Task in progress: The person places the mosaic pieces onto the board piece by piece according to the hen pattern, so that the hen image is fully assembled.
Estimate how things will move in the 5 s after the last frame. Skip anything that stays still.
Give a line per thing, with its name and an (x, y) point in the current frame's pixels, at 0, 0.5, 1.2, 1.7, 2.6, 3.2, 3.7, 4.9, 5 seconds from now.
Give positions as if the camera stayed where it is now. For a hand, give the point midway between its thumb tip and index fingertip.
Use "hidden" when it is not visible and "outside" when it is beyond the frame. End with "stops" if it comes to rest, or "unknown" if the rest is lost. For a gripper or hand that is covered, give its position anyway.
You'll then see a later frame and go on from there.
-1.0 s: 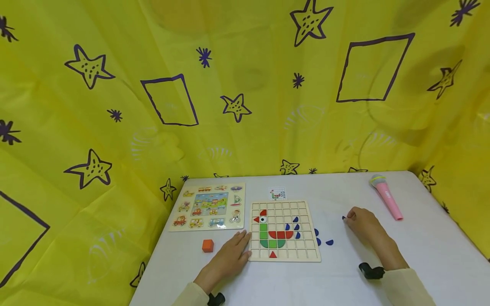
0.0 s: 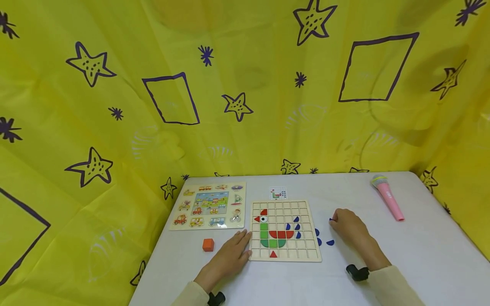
blue half-circle mosaic piece: (332, 219) (312, 217) (304, 217) stops
blue half-circle mosaic piece: (317, 231) (317, 231) (317, 231) (317, 231) (317, 231) (317, 231) (322, 223) stops
right hand: (338, 224) (317, 223) (309, 222) (308, 221) (323, 223) (321, 234) (323, 227) (329, 227) (329, 227)

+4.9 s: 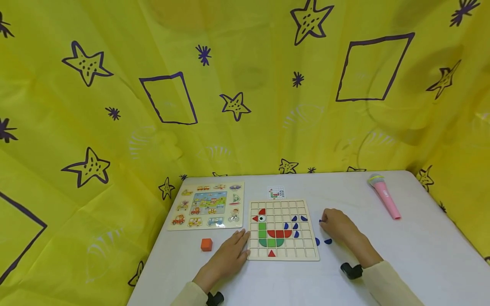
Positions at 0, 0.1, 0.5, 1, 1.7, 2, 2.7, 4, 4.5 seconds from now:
blue half-circle mosaic piece: (321, 221) (320, 222) (317, 222) (305, 222) stops
right hand: (326, 225) (326, 226) (323, 227) (311, 227) (310, 229) (311, 229) (322, 229) (332, 240) (330, 239)

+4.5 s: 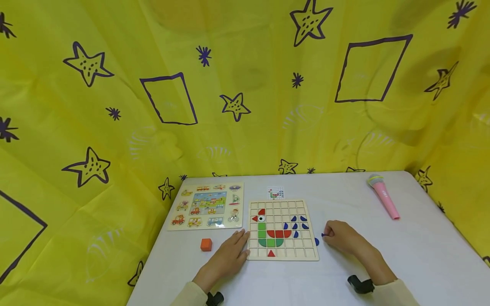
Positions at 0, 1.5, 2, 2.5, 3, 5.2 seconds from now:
blue half-circle mosaic piece: (324, 235) (306, 232) stops
right hand: (329, 239) (311, 238) (312, 239) (317, 239) (322, 243) (322, 239)

